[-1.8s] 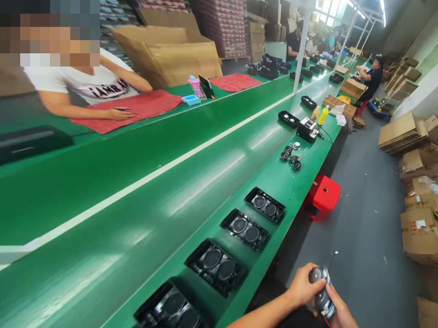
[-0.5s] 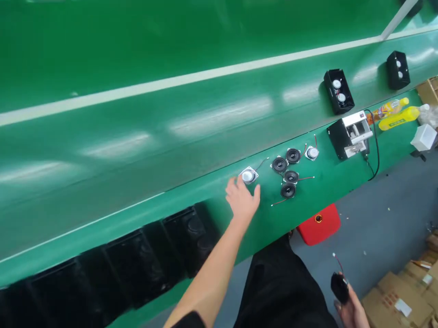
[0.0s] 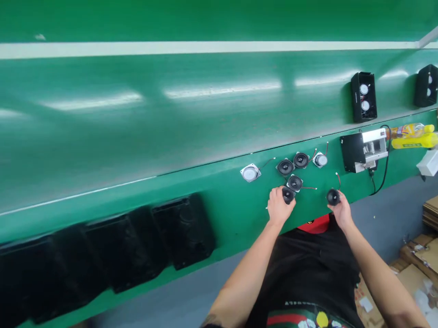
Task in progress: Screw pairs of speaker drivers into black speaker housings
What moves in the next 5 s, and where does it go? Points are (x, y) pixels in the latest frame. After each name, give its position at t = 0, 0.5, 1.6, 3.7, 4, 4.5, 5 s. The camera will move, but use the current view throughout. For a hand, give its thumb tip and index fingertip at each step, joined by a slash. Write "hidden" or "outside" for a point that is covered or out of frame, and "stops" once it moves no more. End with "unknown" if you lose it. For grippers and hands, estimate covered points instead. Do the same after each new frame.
black speaker housing: (183, 231) (183, 231) hidden (316, 206) stops
speaker driver with wire lead: hidden (330, 182) (339, 187) (334, 205) (335, 202) (326, 202) (337, 203)
speaker driver with wire lead: (295, 183) (295, 183) (295, 183) (302, 228) (311, 215) (313, 207) (317, 222)
speaker driver with wire lead: (288, 194) (263, 187) (254, 198) stops
left hand: (291, 196)/(283, 189) (270, 189)/(259, 182) unknown

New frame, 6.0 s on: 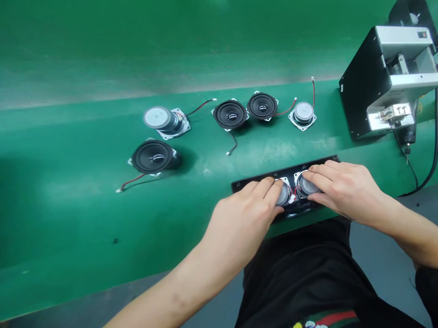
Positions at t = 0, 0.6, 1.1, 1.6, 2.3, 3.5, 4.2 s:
black speaker housing: (290, 190) (290, 190) (290, 190) (290, 190) (290, 190) (284, 192) (295, 178)
black electric screwdriver with yellow bands: (407, 136) (407, 136) (407, 136) (407, 136) (407, 136) (404, 116) outside
speaker driver with wire lead: (281, 192) (281, 192) (281, 192) (281, 191) (281, 191) (306, 166) (306, 166)
left hand: (271, 201)/(279, 188) (273, 201)/(283, 188) (271, 199)/(281, 187) (272, 200)/(279, 188) (275, 200)/(280, 185) (301, 204)/(309, 184) (308, 184)/(320, 173)
right hand: (309, 191)/(305, 175) (309, 191)/(305, 176) (312, 190)/(305, 176) (312, 190)/(306, 176) (310, 188)/(303, 173) (398, 122)/(401, 120) outside

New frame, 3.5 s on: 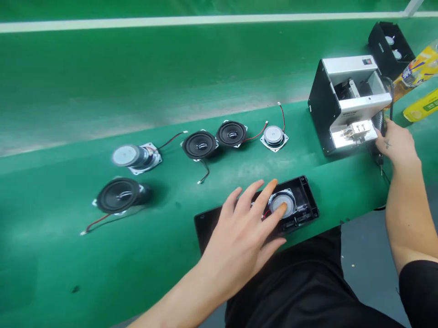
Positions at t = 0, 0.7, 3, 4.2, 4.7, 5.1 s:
black speaker housing: (259, 218) (269, 202) (272, 198) stops
black electric screwdriver with yellow bands: (381, 126) outside (373, 102) (314, 97) (311, 149) outside
left hand: (278, 229)/(284, 208) (282, 207)/(294, 195) (284, 210)/(298, 192) stops
right hand: (374, 132)/(378, 130) outside (377, 104)/(300, 129) (326, 154)/(278, 136) (297, 165)/(274, 160) outside/(374, 89)

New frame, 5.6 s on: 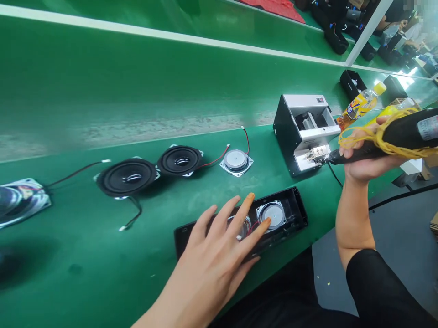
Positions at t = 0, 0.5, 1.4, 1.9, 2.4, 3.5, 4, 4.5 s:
black speaker housing: (243, 229) (242, 230) (242, 229) (251, 224) (260, 220) (258, 220) (253, 229) (261, 219)
black electric screwdriver with yellow bands: (390, 138) (389, 136) (386, 122) (340, 150) (271, 191) hidden hidden (383, 130)
left hand: (257, 250)/(268, 223) (246, 251)/(265, 223) (246, 247)/(264, 224) (253, 254)/(267, 221) (255, 251)/(273, 215) (256, 251)/(273, 213) (251, 254)/(269, 218) (267, 242)/(275, 216)
right hand: (423, 142)/(374, 124) (415, 139)/(371, 130) (410, 120)/(359, 122) unknown

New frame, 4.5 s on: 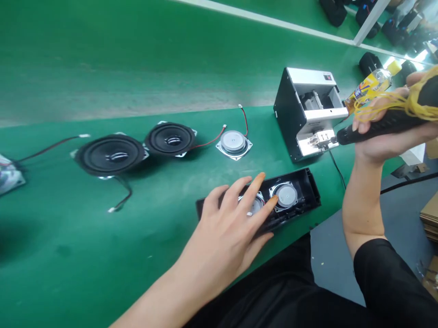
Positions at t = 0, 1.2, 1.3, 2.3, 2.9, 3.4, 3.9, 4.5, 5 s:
black speaker housing: (260, 204) (267, 206) (268, 207) (265, 211) (267, 206) (270, 203) stops
black electric screwdriver with yellow bands: (397, 114) (342, 122) (323, 124) (273, 131) (365, 118) (425, 110) (421, 110) (409, 108) (402, 123)
left hand: (267, 227)/(274, 201) (248, 233)/(253, 210) (248, 233)/(253, 209) (248, 235)/(253, 209) (246, 233)/(253, 207) (244, 227)/(259, 207) (237, 230)/(260, 208) stops

